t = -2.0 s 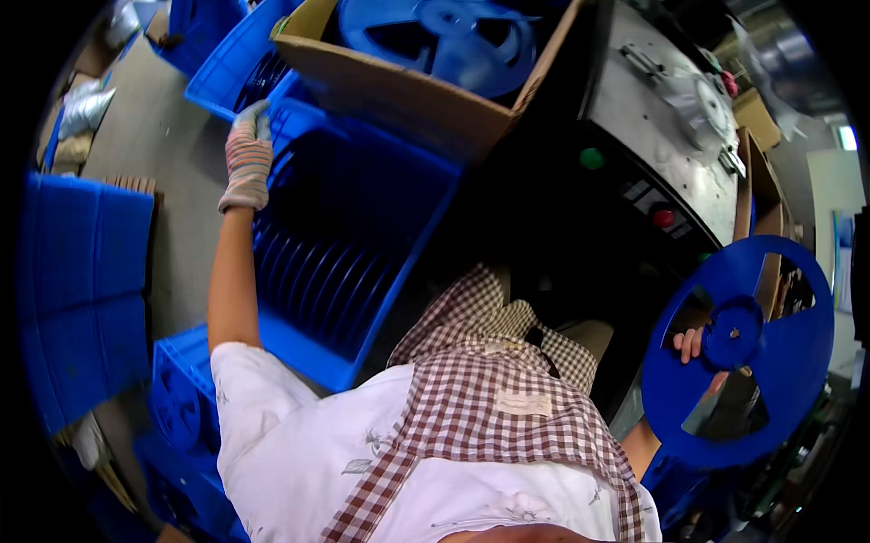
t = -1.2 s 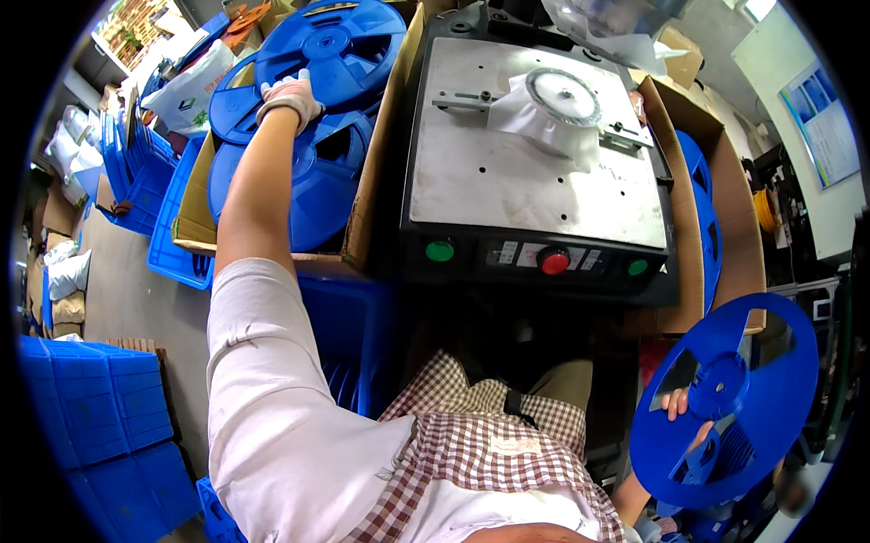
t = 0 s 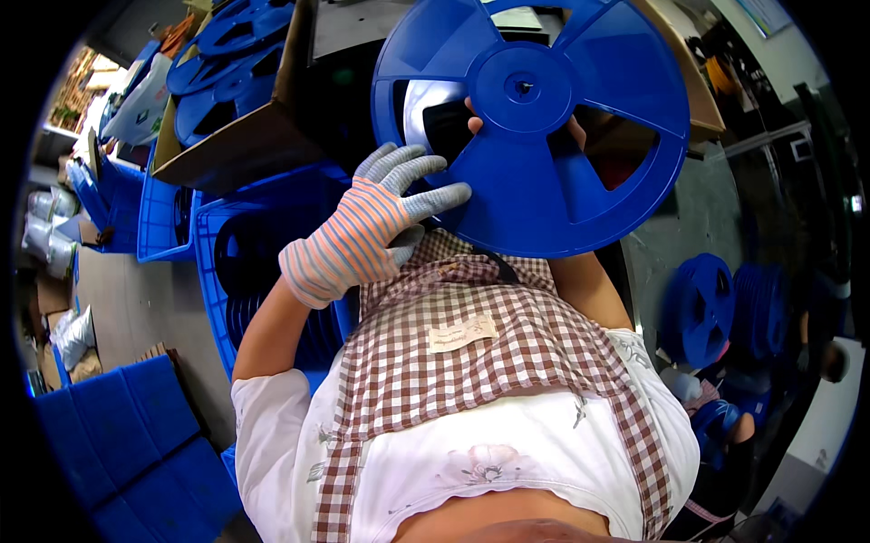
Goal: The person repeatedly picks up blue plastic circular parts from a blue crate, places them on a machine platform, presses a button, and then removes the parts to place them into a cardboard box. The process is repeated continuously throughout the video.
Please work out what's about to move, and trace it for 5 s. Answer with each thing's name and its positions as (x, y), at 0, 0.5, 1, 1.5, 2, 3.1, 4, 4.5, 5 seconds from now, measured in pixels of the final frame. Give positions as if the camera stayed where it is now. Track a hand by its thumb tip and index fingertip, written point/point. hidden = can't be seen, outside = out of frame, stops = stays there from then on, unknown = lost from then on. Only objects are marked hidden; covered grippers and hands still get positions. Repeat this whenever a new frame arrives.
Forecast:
blue plastic reel half: (510, 143) (522, 108) (448, 125) (511, 119) (527, 81) outside outside stops
blue plastic reel half: (527, 102) (437, 133) (374, 133) (439, 136) (451, 105) outside outside stops
left hand: (413, 218)/(465, 183) (473, 137)/(430, 82) (450, 140)/(427, 95) (460, 126)/(428, 90) (466, 122)/(454, 82) outside (311, 96)/(293, 84) (328, 99)/(307, 82) (336, 47)/(309, 21)
right hand: (572, 111)/(491, 96) (520, 100)/(524, 61) (474, 113)/(486, 63) (480, 107)/(478, 65) (480, 95)/(479, 51) outside (585, 19)/(585, 15) (644, 57)/(646, 73) (705, 52)/(694, 56)

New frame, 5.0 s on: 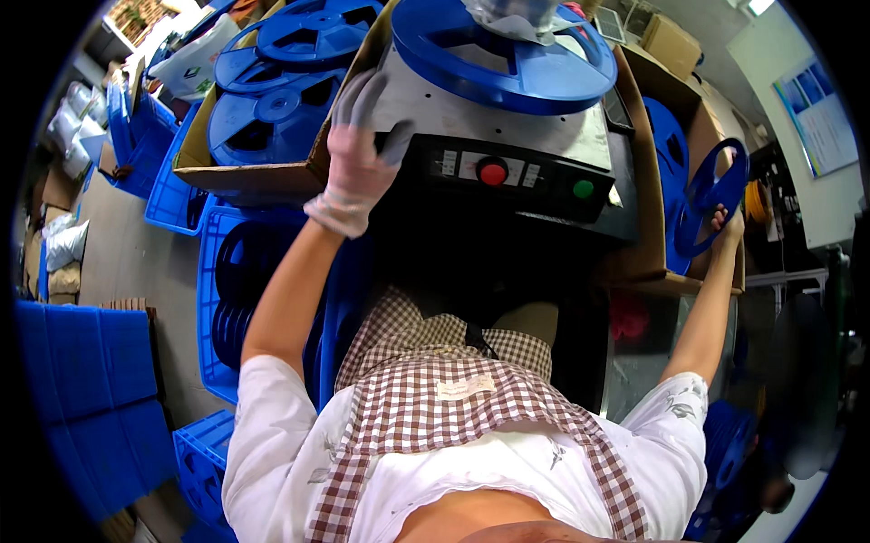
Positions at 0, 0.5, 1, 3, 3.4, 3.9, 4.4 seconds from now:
blue plastic reel half: (506, 38) (509, 33) (172, 294) hidden hidden hidden hidden
blue plastic reel half: (503, 60) (508, 53) (164, 301) hidden hidden hidden hidden
blue plastic reel half: (711, 198) (751, 303) (703, 279) (698, 212) (731, 228) (731, 242) (749, 335)
blue plastic reel half: (276, 111) (276, 111) (276, 111) (276, 111) (276, 111) (251, 88) (253, 34)
left hand: (407, 117)/(389, 74) (434, 32)/(450, 16) (122, 281)/(114, 268) (174, 236)/(173, 229) (307, 36)/(308, 6) (274, 74)/(270, 45) (291, 47)/(274, 26)
right hand: (739, 199)/(727, 199) (732, 326)/(717, 330) (722, 331)/(690, 291) (721, 275)/(672, 229) (731, 295)/(698, 245) (737, 300)/(697, 245) (742, 381)/(712, 337)

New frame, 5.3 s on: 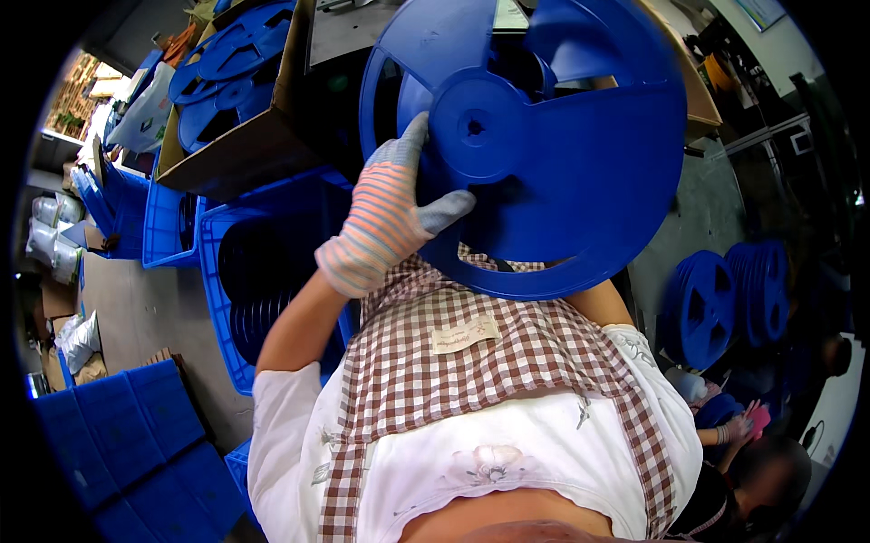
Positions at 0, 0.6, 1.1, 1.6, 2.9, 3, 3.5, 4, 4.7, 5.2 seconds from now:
blue plastic reel half: (537, 129) (360, 161) (370, 156) (430, 157) (481, 121) (463, 130) (474, 122) (417, 147) outside outside
blue plastic reel half: (496, 136) (306, 205) (317, 200) (352, 191) (397, 155) (381, 161) (395, 158) (353, 181) outside outside
left hand: (468, 199)/(426, 120) (395, 199)/(398, 158) (379, 197)/(366, 158) (400, 174)/(386, 136) (418, 166)/(366, 107) (419, 157)/(363, 109) (409, 175)/(368, 108) (417, 172)/(385, 123) (329, 3)/outside (311, 50)/(305, 30)
right hand: (549, 113)/(472, 86) (419, 168)/(424, 83) (419, 146)/(421, 86) (429, 138)/(425, 91) (427, 132)/(420, 92) (425, 134)/(419, 91) (427, 141)/(420, 92) (436, 155)/(434, 82) outside outside

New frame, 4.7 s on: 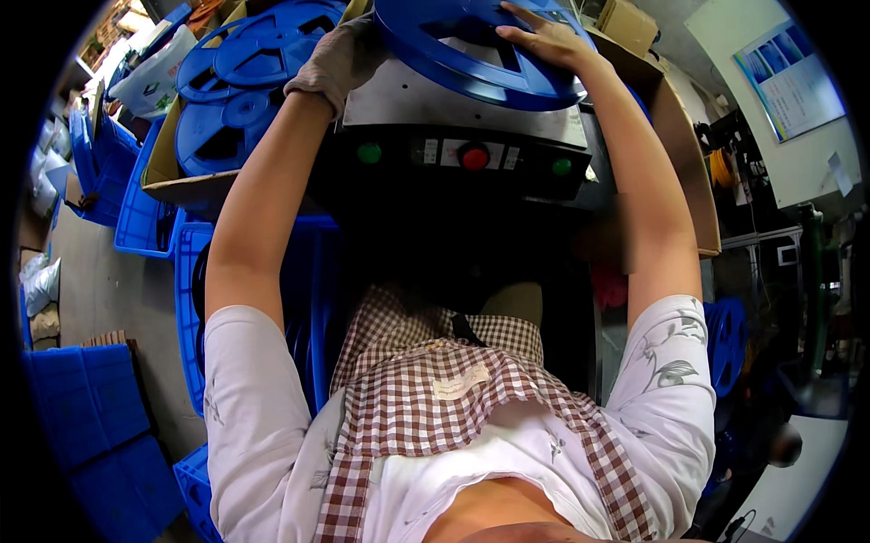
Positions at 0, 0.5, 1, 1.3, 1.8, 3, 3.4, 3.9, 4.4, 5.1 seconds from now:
blue plastic reel half: (478, 34) (493, 39) (493, 39) (493, 39) (493, 39) (157, 348) (218, 290) (231, 307) hidden hidden
blue plastic reel half: (476, 56) (487, 65) (487, 65) (487, 65) (487, 65) (144, 351) (213, 299) (231, 316) hidden hidden
blue plastic reel half: hidden hidden hidden hidden hidden (727, 269) (709, 231) (674, 219) (496, 357) (594, 342)
left hand: (377, 42)/(383, 30) (347, 105)/(345, 74) (342, 180)/(313, 146) (306, 175)/(287, 154) (316, 190)/(297, 164) (105, 319)/(100, 290) (182, 300)/(179, 279) (195, 302)/(188, 289) (395, 297)/(363, 246) (286, 66)/(277, 37)
right hand: (499, 33)/(517, 11) (559, 53)/(573, 20) (573, 186)/(603, 152) (662, 164)/(662, 154) (641, 176)/(651, 177) (754, 382)/(774, 349) (761, 359)/(780, 320) (749, 364)/(770, 319) (679, 407)/(645, 351) (604, 396)/(559, 361)

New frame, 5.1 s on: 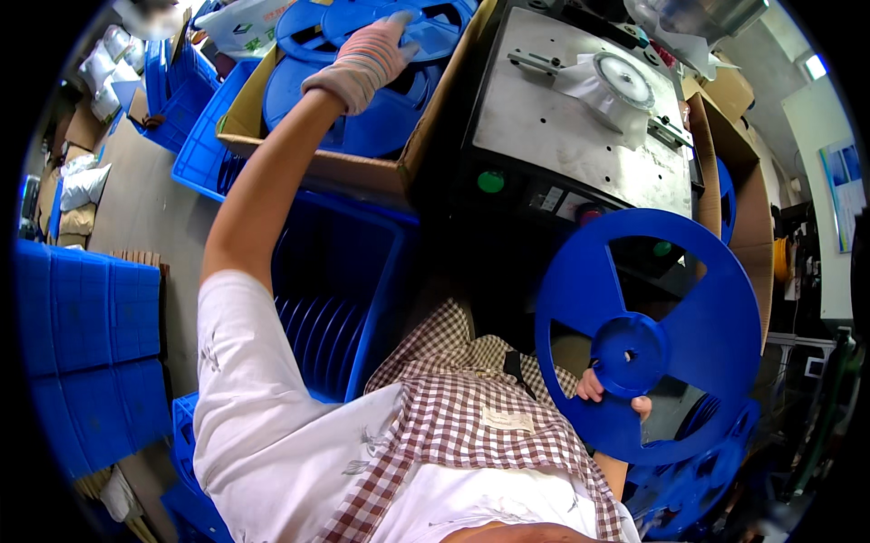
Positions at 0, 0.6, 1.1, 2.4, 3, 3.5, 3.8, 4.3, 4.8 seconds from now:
blue plastic reel half: (639, 346) (650, 337) (577, 298) (596, 289) (529, 290) (503, 268) (608, 190) (643, 61) (625, 58)
blue plastic reel half: (397, 24) (329, 41) (588, 271) (452, 274) (462, 284) (410, 246) (585, 219) (635, 84) (619, 84)
left hand: (415, 48)/(409, 22) (306, 67)/(315, 42) (455, 231)/(506, 238) (505, 301)/(497, 231) (511, 285)/(516, 243) (489, 296)/(491, 242) (484, 184)/(504, 155) (521, 9)/outside (479, 79)/(504, 43)
right hand: (639, 400)/(603, 360) (657, 391)/(616, 346) (636, 300)/(590, 250) (574, 284)/(579, 217) (545, 287)/(554, 221) (554, 313)/(587, 220) (640, 233)/(657, 153) (654, 58)/(668, 33) (684, 98)/(702, 67)

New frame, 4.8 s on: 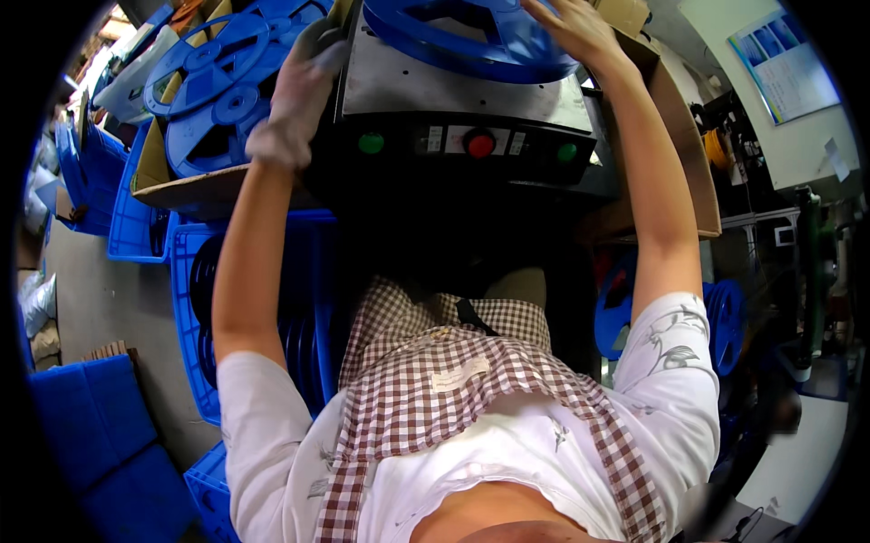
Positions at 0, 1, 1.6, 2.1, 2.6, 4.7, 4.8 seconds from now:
blue plastic reel half: (473, 16) (473, 16) (473, 16) (469, 4) (139, 310) hidden hidden
blue plastic reel half: (470, 38) (470, 38) (470, 38) (468, 25) (127, 311) hidden hidden
blue plastic reel half: hidden hidden (649, 136) (745, 224) (750, 241) (645, 253) (651, 252)
left hand: (350, 69)/(360, 35) (294, 149)/(288, 127) (341, 132)/(319, 102) (419, 22)/(434, 3) (103, 291)/(106, 280) (185, 95)/(164, 116) (193, 85)/(174, 105)
right hand: (530, 24)/outside (642, 150)/(642, 147) (670, 162)/(672, 160) (778, 312)/(778, 288) (776, 366)/(786, 330) (668, 320)/(616, 275) (675, 314)/(619, 275)

